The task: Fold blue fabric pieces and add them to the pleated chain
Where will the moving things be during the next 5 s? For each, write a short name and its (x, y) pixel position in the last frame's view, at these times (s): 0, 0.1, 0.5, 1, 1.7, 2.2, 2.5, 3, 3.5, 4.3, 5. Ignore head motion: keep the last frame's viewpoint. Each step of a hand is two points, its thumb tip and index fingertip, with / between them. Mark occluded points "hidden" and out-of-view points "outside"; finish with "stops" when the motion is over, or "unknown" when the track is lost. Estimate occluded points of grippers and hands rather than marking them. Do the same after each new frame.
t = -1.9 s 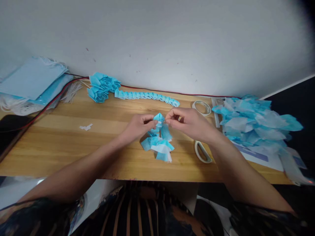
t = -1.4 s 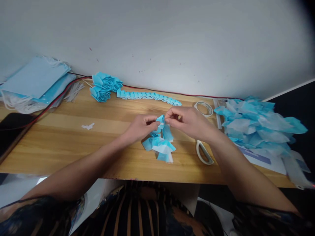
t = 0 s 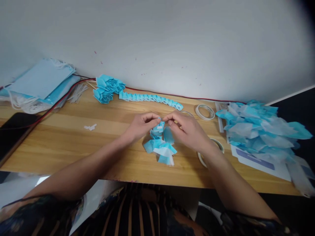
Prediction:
small folded blue fabric piece: (160, 126) (160, 126) (158, 126) (157, 121) (163, 117) (160, 116) (158, 114) (160, 115) (162, 117) (160, 118) (157, 114)
left hand: (162, 121)/(160, 124) (162, 121)/(160, 123) (158, 120)/(156, 125) (158, 115)/(156, 120) (161, 118)/(157, 123) (159, 119)/(153, 124) (156, 117)/(153, 121) (158, 117)/(154, 122) (161, 121)/(158, 125) (160, 121)/(155, 126) (156, 117)/(151, 123)
right hand: (169, 121)/(163, 122) (170, 121)/(162, 122) (169, 124)/(160, 122) (167, 122)/(162, 122) (168, 121)/(168, 126) (170, 119)/(165, 123) (182, 109)/(176, 117) (172, 118)/(170, 124) (165, 123)/(162, 126) (170, 121)/(168, 126) (215, 124)/(210, 126)

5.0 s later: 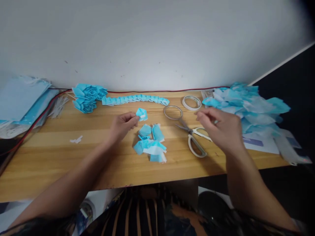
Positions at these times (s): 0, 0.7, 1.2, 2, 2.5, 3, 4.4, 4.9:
small folded blue fabric piece: (142, 115) (133, 118) stops
white-handled scissors: (193, 133) (200, 135) (203, 137) (214, 145) (214, 142) (215, 143) (223, 143) (211, 145)
thin, nearly empty tape roll: (173, 113) (173, 113) (174, 112) (201, 105) (200, 104) hidden (183, 115) (180, 113)
small white piece of double-sided tape with backing: hidden hidden hidden (182, 115) (184, 120) (187, 119) (196, 121) (180, 127)
left hand: (141, 118)/(137, 124) (138, 109)/(134, 115) (165, 115)/(167, 117) (184, 119)/(178, 119) (186, 123)/(181, 120) (180, 116)/(176, 118) (190, 113)/(187, 116) (178, 131)/(175, 133)
right hand: (198, 115)/(195, 117) (201, 142)/(199, 132) unknown

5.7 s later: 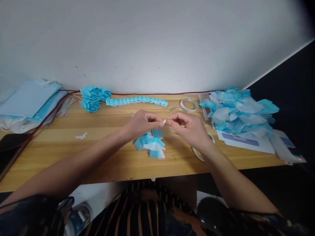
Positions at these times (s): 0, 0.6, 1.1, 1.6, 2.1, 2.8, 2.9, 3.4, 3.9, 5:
small folded blue fabric piece: (134, 118) (134, 118) (134, 118) (138, 117) (137, 116) (139, 117) (139, 116) (138, 117) (136, 115) (141, 119)
small white piece of double-sided tape with backing: (164, 122) hidden hidden hidden (144, 116) (140, 118) (140, 118) hidden hidden hidden
left hand: (164, 124)/(162, 127) (123, 108)/(127, 108) (124, 110)/(128, 109) (138, 119)/(139, 120) (136, 117)/(138, 122) (137, 118)/(138, 123) (138, 118)/(139, 123) (140, 119)/(139, 121) (138, 117)/(137, 120) (141, 119)/(141, 123)
right hand: (167, 120)/(166, 124) (147, 113)/(139, 107) (137, 112)/(130, 108) (142, 112)/(132, 103) (145, 115)/(146, 118) (143, 117)/(143, 120) (143, 117)/(143, 120) (142, 118)/(142, 121) (143, 115)/(143, 106) (143, 120)/(140, 111)

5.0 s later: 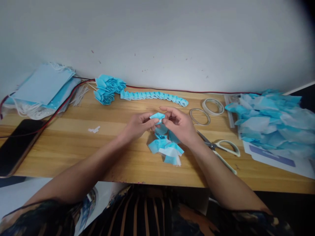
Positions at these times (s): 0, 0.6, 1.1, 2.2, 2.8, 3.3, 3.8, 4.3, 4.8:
small white piece of double-sided tape with backing: hidden hidden (161, 122) hidden hidden hidden (158, 124) (158, 124) (154, 125)
left hand: (161, 121)/(158, 123) (159, 121)/(152, 126) (159, 122)/(153, 126) (157, 119)/(153, 122) (158, 121)/(154, 124) stops
right hand: (162, 121)/(158, 109) (161, 122)/(158, 108) (164, 120)/(160, 107) (163, 119)/(159, 120) (162, 120)/(159, 123) (162, 120)/(159, 123) (163, 120)/(159, 123) (162, 120)/(159, 123) (165, 118)/(162, 121)

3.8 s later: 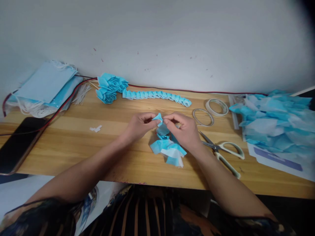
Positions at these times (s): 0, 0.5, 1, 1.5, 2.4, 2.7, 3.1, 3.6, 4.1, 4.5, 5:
small folded blue fabric piece: (158, 119) (158, 119) (159, 119) (147, 104) (158, 111) (155, 110) (157, 112) stops
small white piece of double-sided tape with backing: (160, 124) (160, 124) (157, 125) (153, 125) (137, 154) stops
left hand: (162, 122)/(158, 125) (163, 122)/(158, 125) (162, 121)/(157, 125) (150, 107)/(147, 112) (156, 113)/(155, 115) (153, 112)/(150, 116) (156, 115)/(153, 118) (156, 117)/(155, 121) (156, 116)/(153, 120) (156, 114)/(152, 119) (157, 117)/(150, 120)
right hand: (165, 120)/(162, 123) (165, 120)/(162, 123) (167, 118)/(165, 121) (158, 124)/(154, 127) (162, 116)/(162, 121) (166, 112)/(163, 115) (162, 117)/(159, 119) (161, 118)/(159, 120) (161, 118)/(158, 120) (164, 115)/(163, 117) (160, 119)/(162, 122)

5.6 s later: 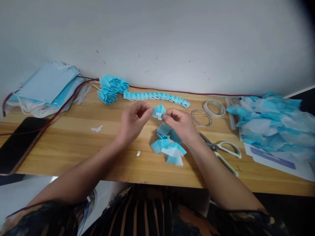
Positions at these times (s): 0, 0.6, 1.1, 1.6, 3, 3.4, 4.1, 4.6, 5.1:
left hand: (153, 110)/(152, 114) (156, 116)/(156, 117) (155, 116)/(155, 118) (155, 117)/(156, 117) (153, 117)/(154, 121) (153, 117)/(154, 119) (152, 109)/(152, 115) (157, 115)/(152, 119) (158, 118)/(153, 120)

